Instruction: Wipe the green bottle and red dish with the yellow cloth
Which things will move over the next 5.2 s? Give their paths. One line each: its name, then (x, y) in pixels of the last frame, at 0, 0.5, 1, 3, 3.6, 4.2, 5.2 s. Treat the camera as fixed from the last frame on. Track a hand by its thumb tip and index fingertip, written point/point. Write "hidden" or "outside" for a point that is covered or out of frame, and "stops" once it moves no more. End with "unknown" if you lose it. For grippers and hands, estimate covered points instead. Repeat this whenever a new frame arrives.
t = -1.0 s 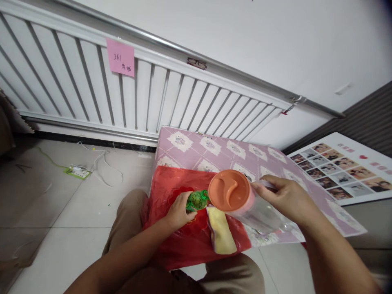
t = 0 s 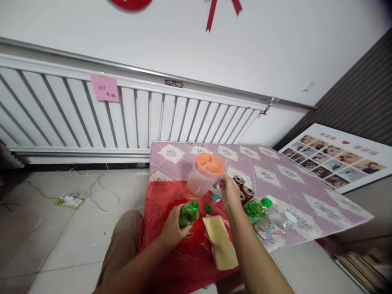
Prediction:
clear pitcher with orange lid: (204, 175) (187, 179) stops
green bottle cap: (208, 208) (208, 208) (208, 208) hidden (205, 204) (195, 202) (196, 202)
right hand: (224, 174)/(222, 181) (203, 176)/(201, 185) (216, 207)/(214, 204) unknown

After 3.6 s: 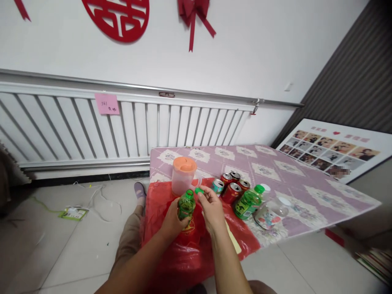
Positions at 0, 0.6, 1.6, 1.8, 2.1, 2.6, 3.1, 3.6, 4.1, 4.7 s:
green bottle cap: (199, 191) (191, 192) stops
right hand: (197, 191)/(199, 187) (188, 193)/(189, 188) (188, 194)/(188, 187) (187, 193)/(186, 185) (185, 193)/(187, 189) (183, 193)/(189, 189) (188, 192)/(187, 186) (184, 192)/(190, 192) (188, 192)/(186, 185) (184, 193)/(191, 184)

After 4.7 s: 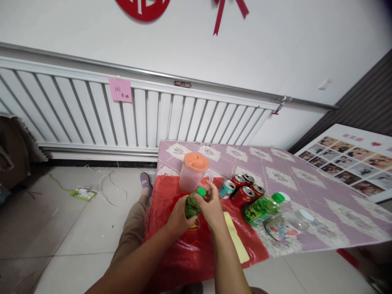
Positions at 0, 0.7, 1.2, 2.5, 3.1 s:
yellow cloth: (235, 238) (235, 238) (235, 238) (224, 230) (232, 230)
right hand: (195, 192)/(203, 183) (197, 193)/(201, 183) (210, 193)/(204, 187) (221, 232)/(224, 218) (233, 234)/(232, 222)

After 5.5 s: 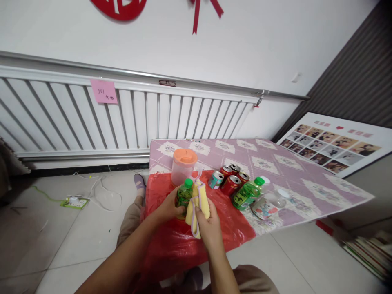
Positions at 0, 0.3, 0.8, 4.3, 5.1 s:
yellow cloth: (198, 208) (198, 208) (198, 208) (187, 206) (200, 206)
left hand: (185, 207)/(186, 187) (184, 205)/(187, 186) (188, 206)/(184, 186) (190, 199)/(186, 188) (190, 201)/(187, 184)
right hand: (196, 205)/(200, 196) (196, 205)/(199, 196) (196, 207)/(200, 197) (194, 222)/(187, 203) (201, 210)/(202, 194)

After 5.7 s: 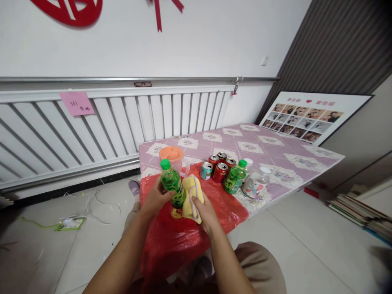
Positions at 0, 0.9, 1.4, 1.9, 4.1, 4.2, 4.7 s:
green plastic bottle: (173, 186) (170, 187) (169, 190) (170, 193) (252, 190) stops
green bottle cap: (165, 164) (166, 171) (164, 174) (164, 177) (260, 177) stops
yellow cloth: (192, 198) (221, 220) (196, 216) (215, 207) (216, 212) (216, 212) (210, 205)
left hand: (175, 191)/(171, 177) (174, 193)/(167, 178) (172, 195)/(166, 183) (174, 197)/(166, 185) (173, 215)/(172, 205) (172, 215)/(171, 204) (170, 221)/(165, 204)
right hand: (191, 196)/(191, 190) (223, 214)/(219, 209) (199, 211)/(196, 209) (214, 206)/(216, 195) (241, 196)/(251, 192) (243, 197)/(254, 193) (205, 218)/(203, 203)

